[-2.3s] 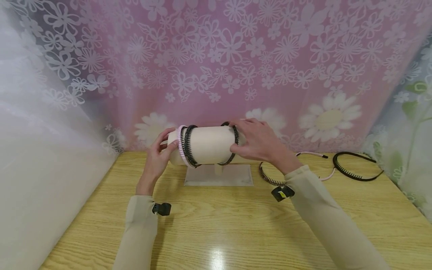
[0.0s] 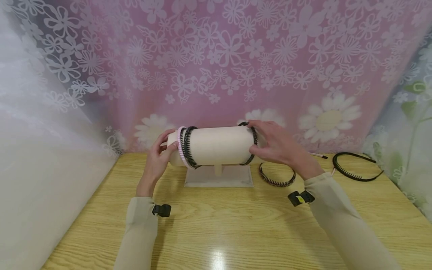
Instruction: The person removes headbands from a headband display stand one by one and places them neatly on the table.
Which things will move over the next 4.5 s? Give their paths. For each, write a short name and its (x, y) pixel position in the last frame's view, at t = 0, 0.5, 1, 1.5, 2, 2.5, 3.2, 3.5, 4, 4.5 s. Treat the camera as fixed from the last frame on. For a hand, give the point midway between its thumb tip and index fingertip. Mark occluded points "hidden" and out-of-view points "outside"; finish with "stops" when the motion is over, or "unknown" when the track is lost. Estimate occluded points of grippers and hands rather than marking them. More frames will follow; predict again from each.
black toothed headband: (254, 141) (258, 141) (261, 141) (265, 141) (266, 141) (268, 140) (268, 140) (268, 140) (269, 139) (273, 139)
right hand: (253, 137) (257, 138) (260, 137) (266, 135) (268, 135) (268, 135) (270, 135) (271, 135) (272, 134) (275, 136)

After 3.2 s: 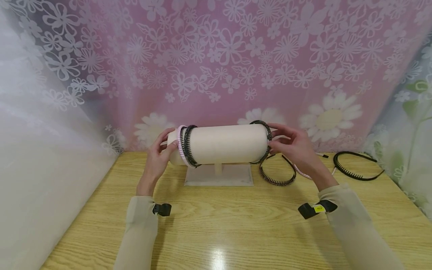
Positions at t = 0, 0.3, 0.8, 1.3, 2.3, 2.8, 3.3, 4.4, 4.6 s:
black toothed headband: (269, 139) (269, 139) (270, 138) (274, 138) (279, 139) (283, 139) (289, 140) (298, 141) (300, 143)
right hand: (271, 134) (271, 134) (273, 133) (276, 135) (281, 136) (286, 137) (292, 137) (303, 142) (304, 145)

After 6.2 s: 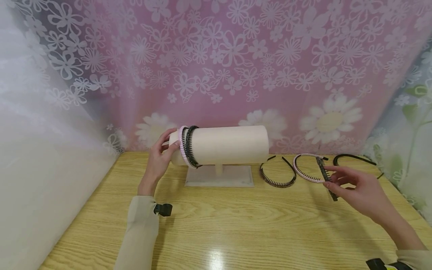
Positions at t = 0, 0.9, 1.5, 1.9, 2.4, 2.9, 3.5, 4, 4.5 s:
black toothed headband: (326, 177) (359, 200) (361, 205) (361, 205) (364, 207) (364, 207) (363, 206) (370, 206) (370, 206)
right hand: (328, 176) (359, 195) (363, 205) (364, 209) (366, 208) (367, 206) (368, 205) (365, 194) (352, 182)

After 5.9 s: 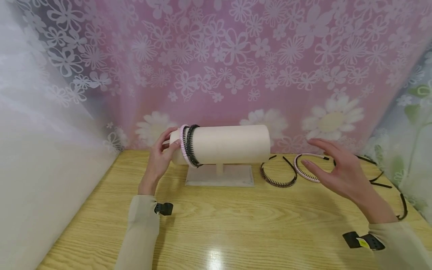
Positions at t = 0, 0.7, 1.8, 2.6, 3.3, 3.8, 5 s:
black toothed headband: (190, 146) (190, 146) (190, 146) (190, 146) (190, 145) (189, 144) (205, 143)
right hand: (309, 153) (287, 146) (232, 138) (202, 136) (193, 137) (193, 137) (205, 134)

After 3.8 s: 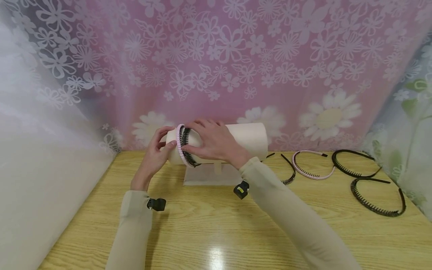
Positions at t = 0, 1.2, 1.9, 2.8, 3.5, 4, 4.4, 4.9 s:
black toothed headband: (186, 144) (201, 142) (214, 141) (223, 141) (230, 140) (236, 139) (240, 139) (247, 138)
right hand: (189, 137) (201, 134) (212, 133) (222, 133) (229, 131) (234, 131) (238, 131) (246, 130)

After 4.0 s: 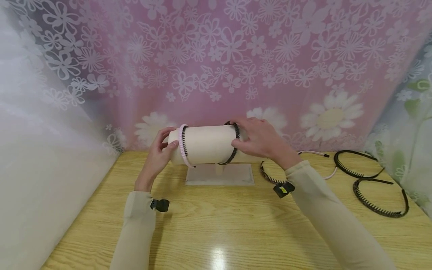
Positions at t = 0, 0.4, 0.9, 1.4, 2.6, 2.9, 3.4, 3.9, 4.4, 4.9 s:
black toothed headband: (237, 140) (241, 139) (249, 138) (257, 138) (266, 138) (267, 138) (269, 139) (275, 138) (282, 139) (284, 141)
right hand: (235, 132) (239, 131) (247, 130) (255, 130) (267, 129) (269, 129) (272, 130) (277, 131) (284, 134) (288, 136)

